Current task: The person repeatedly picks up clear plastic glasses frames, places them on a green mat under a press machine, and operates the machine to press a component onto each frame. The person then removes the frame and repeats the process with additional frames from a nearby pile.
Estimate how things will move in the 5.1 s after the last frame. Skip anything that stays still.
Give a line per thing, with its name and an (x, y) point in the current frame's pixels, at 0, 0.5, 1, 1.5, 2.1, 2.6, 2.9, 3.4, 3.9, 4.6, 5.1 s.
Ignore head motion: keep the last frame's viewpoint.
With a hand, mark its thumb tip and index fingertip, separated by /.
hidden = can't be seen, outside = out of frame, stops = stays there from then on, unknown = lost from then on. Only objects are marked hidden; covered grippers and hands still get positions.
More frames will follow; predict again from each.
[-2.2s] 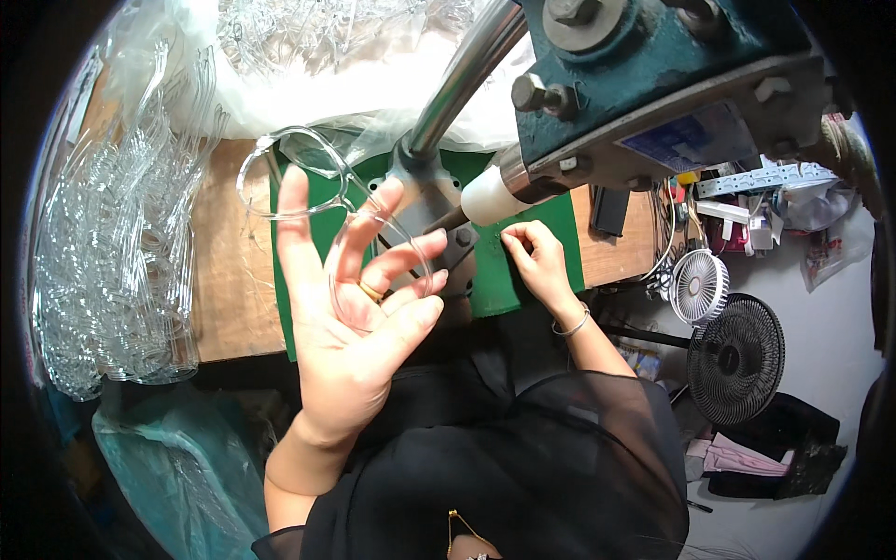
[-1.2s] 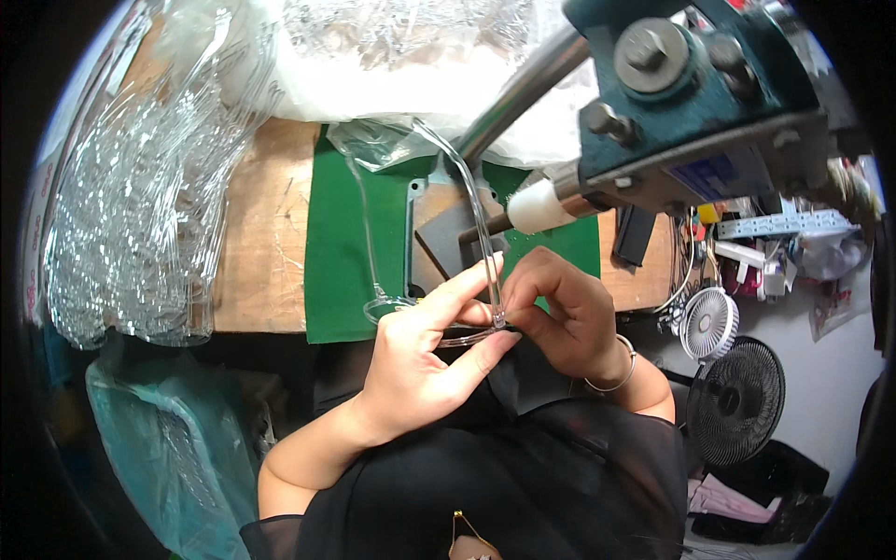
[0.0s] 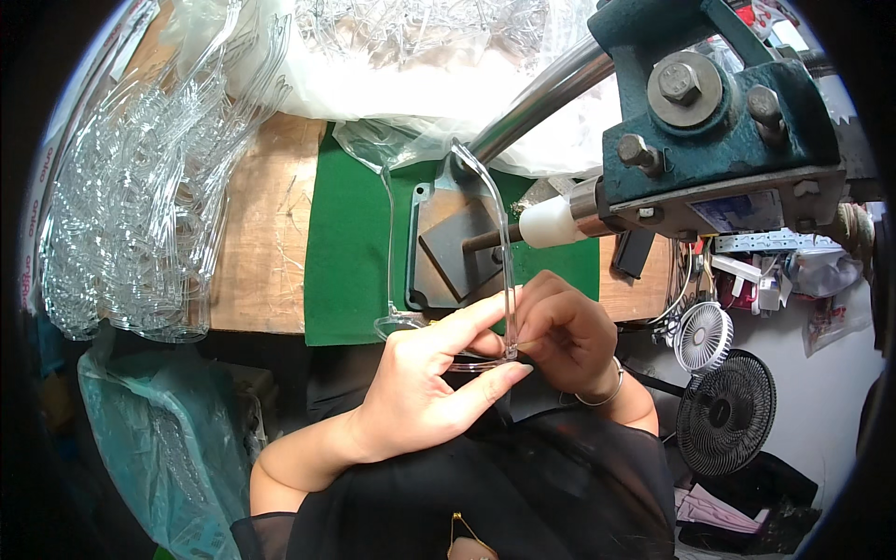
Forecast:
clear plastic glasses frame: (448, 333) (442, 342) (447, 344) (441, 345) (449, 345) (457, 330) (486, 255) (553, 234) (542, 239) (310, 266) (310, 266)
cloth-wrapped press lever: (854, 227) (854, 227) (854, 227) (854, 227) (854, 227) (854, 227) (854, 227) (834, 364) hidden (861, 232) (861, 232)
left hand: (511, 375)/(511, 290) (508, 379)/(507, 297) (512, 381)/(512, 298) (510, 384)/(509, 300) (511, 389)/(514, 301) (513, 369)/(508, 281) (556, 278)/(538, 190) (566, 250)/(551, 190) (548, 269)/(538, 182) (397, 182)/(373, 144) (456, 53)/(452, 48)
right hand: (508, 344)/(524, 332) (507, 357)/(523, 339) (510, 359)/(525, 343) (507, 359)/(522, 344) (511, 361)/(525, 345) (536, 294)/(540, 300) (564, 256)/(571, 248) (781, 529)/(822, 456) unknown

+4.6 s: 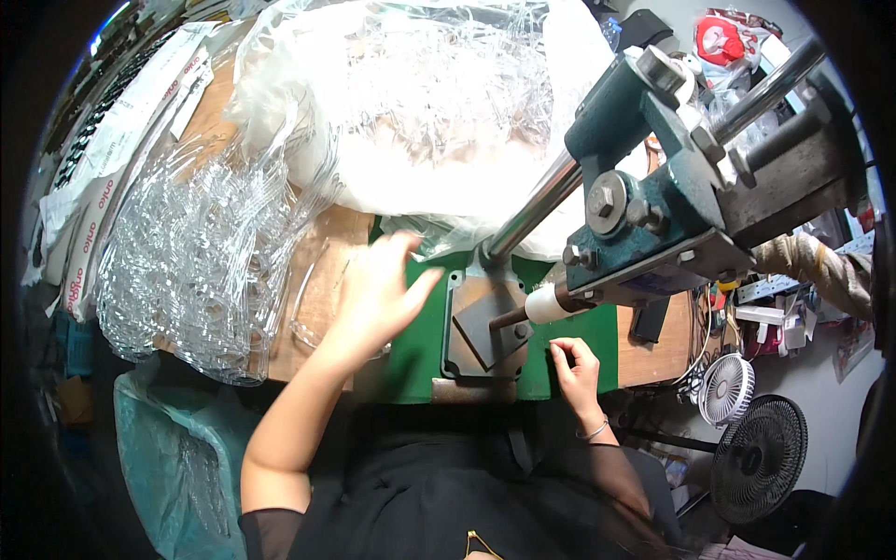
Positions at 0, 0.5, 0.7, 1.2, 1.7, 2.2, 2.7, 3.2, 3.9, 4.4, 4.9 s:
clear plastic glasses frame: hidden hidden (464, 124) (437, 172) (418, 249) (451, 333) (473, 365) (468, 367) (507, 310) (524, 301) (454, 301)
cloth-wrapped press lever: (819, 269) (819, 269) (819, 269) (819, 269) (819, 269) (819, 269) (819, 269) (819, 269) (819, 269) (769, 369) (806, 246)
left hand: (433, 271)/(414, 239) (480, 150)/(477, 144) (465, 139)/(463, 134) (462, 214)/(467, 152) (384, 224)/(418, 203) (494, 370)/(493, 319) (516, 420)/(511, 345) (517, 428)/(510, 355) (558, 362)/(534, 270) (572, 323)/(534, 262) (529, 375)/(516, 290)
right hand: (554, 347)/(554, 344) (547, 347)/(550, 347) (552, 347)/(554, 349) (558, 357)/(560, 347) (572, 340)/(577, 329) (546, 346)/(550, 346) (544, 364)/(550, 359) (511, 401)/(520, 391) (818, 349)/(817, 296) (717, 554)/(751, 489) (756, 359)/(768, 297)

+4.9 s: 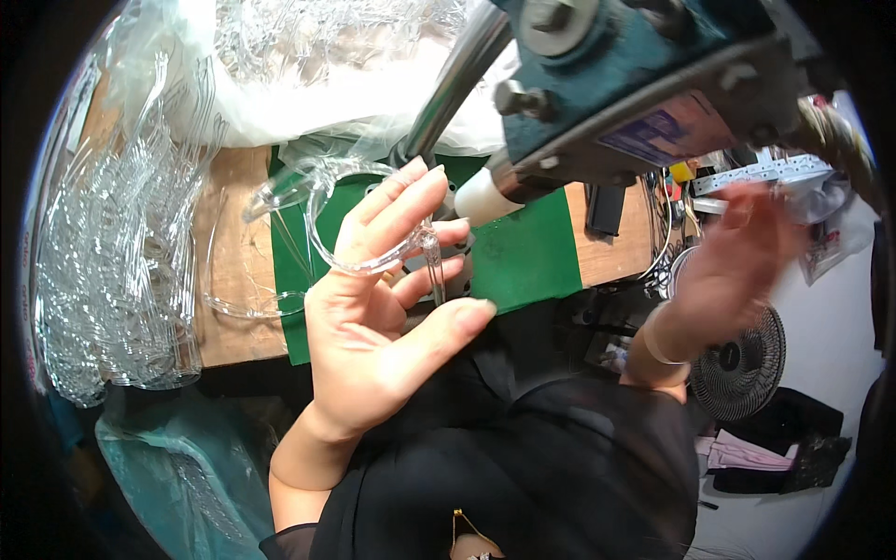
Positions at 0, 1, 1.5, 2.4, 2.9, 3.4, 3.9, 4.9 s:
clear plastic glasses frame: (350, 217) (389, 267) (416, 313) (423, 320) (431, 327) (458, 217) (469, 219) (274, 294)
cloth-wrapped press lever: (840, 143) (840, 143) (840, 143) (840, 143) (840, 143) (844, 164) (807, 248) (840, 158)
left hand: (477, 301)/(435, 184) (388, 262)/(396, 213) (484, 339)/(460, 252) (486, 350)/(464, 259) (489, 360)/(469, 270) (521, 229)/(487, 169) (525, 219)/(490, 154) (325, 280)/(279, 246)
right hand: (766, 258)/(773, 185) (495, 230)/(501, 224) (479, 318)/(486, 309) (477, 325)/(482, 310) (473, 327)/(481, 315) unknown

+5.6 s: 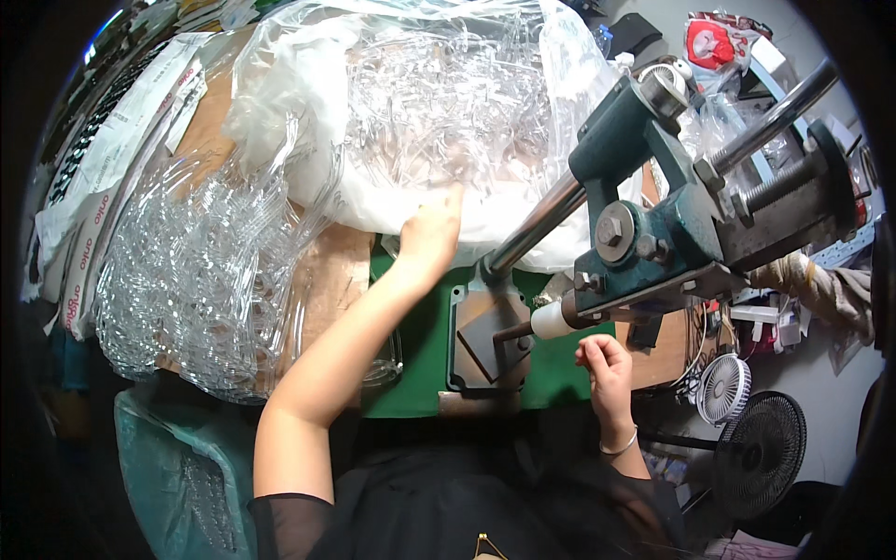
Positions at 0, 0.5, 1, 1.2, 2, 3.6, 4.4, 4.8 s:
clear plastic glasses frame: hidden (485, 152) (455, 161) (477, 159) (418, 341) (480, 374) (487, 378) (483, 362)
left hand: (445, 222)/(455, 194) (521, 174)/(491, 155) (500, 205)/(479, 196) (516, 203)/(508, 188) (400, 252)/(456, 218) (529, 430)/(522, 363) (534, 433)/(524, 364) (539, 416)/(524, 333)
right hand: (588, 342)/(580, 346) (572, 347)/(566, 348) (554, 367)/(549, 367) (573, 357)/(567, 359) (539, 350)/(542, 329) (524, 402)/(533, 394) (525, 404)/(531, 394) (606, 374)/(599, 361)

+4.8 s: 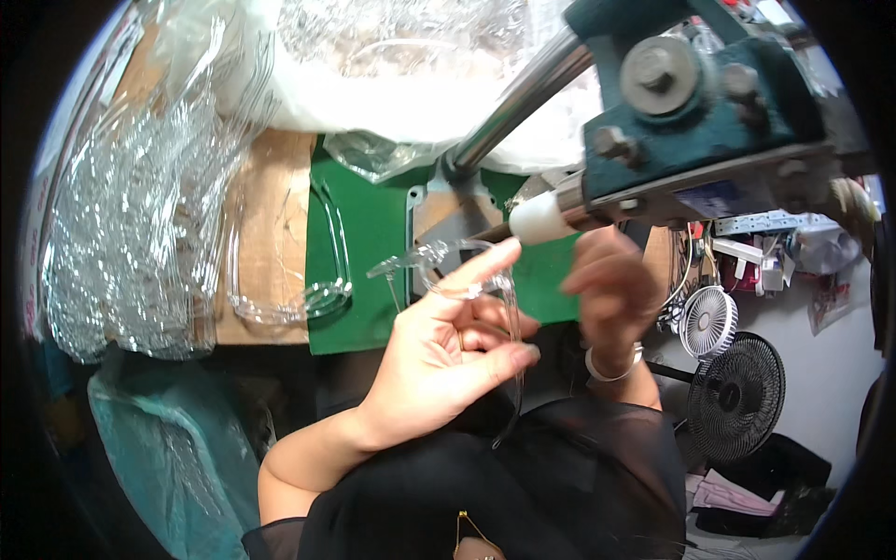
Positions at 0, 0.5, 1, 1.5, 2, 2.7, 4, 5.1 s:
clear plastic glasses frame: (451, 277) (553, 202) (515, 206) (512, 188) (508, 287) (453, 317) (528, 241) (276, 301)
cloth-wrapped press lever: (857, 207) (843, 329) (858, 220) (852, 206) (852, 206) (852, 206) (821, 313) (856, 209)
left hand: (527, 349)/(504, 239) (583, 257)/(534, 175) (529, 294)/(503, 181) (519, 313)/(481, 207) (456, 300)/(462, 232) (511, 347)/(502, 262) (570, 251)/(545, 183) (358, 270)/(345, 259)
right hand: (613, 298)/(603, 281) (794, 506)/(840, 428) unknown

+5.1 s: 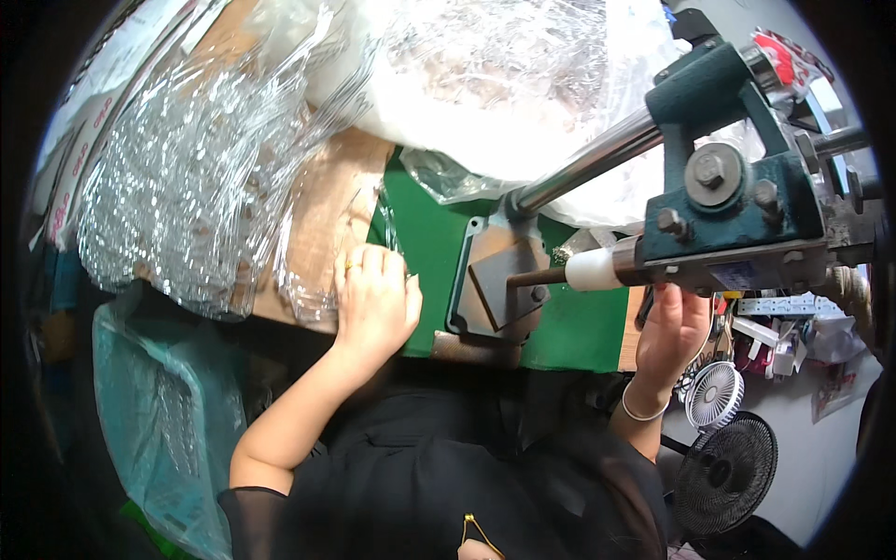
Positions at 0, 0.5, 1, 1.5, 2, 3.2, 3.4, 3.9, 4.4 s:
clear plastic glasses frame: (333, 287) (338, 290) (345, 294) (355, 300) stops
clear plastic glasses frame: hidden (518, 105) (466, 192) (440, 209) (515, 295) (491, 343) (490, 339) (534, 286) (571, 266)
cloth-wrapped press lever: (854, 291) (854, 291) (854, 291) (854, 291) (854, 291) (854, 291) (854, 291) (854, 291) (860, 309)
left hand: (408, 277)/(399, 265) (539, 135)/(542, 123) (428, 173)/(513, 139) (364, 219)/(393, 230) (569, 357)/(572, 290) (536, 397)/(539, 313) (532, 390)/(530, 309) (577, 345)/(556, 244) (619, 291)/(586, 217)
right hand: (667, 288)/(678, 259) (605, 315)/(606, 306) (560, 302)/(568, 279) (568, 305)/(571, 306) (568, 300)/(571, 301) (536, 362)/(545, 344) (533, 367)/(541, 325) (599, 342)/(611, 305) unknown

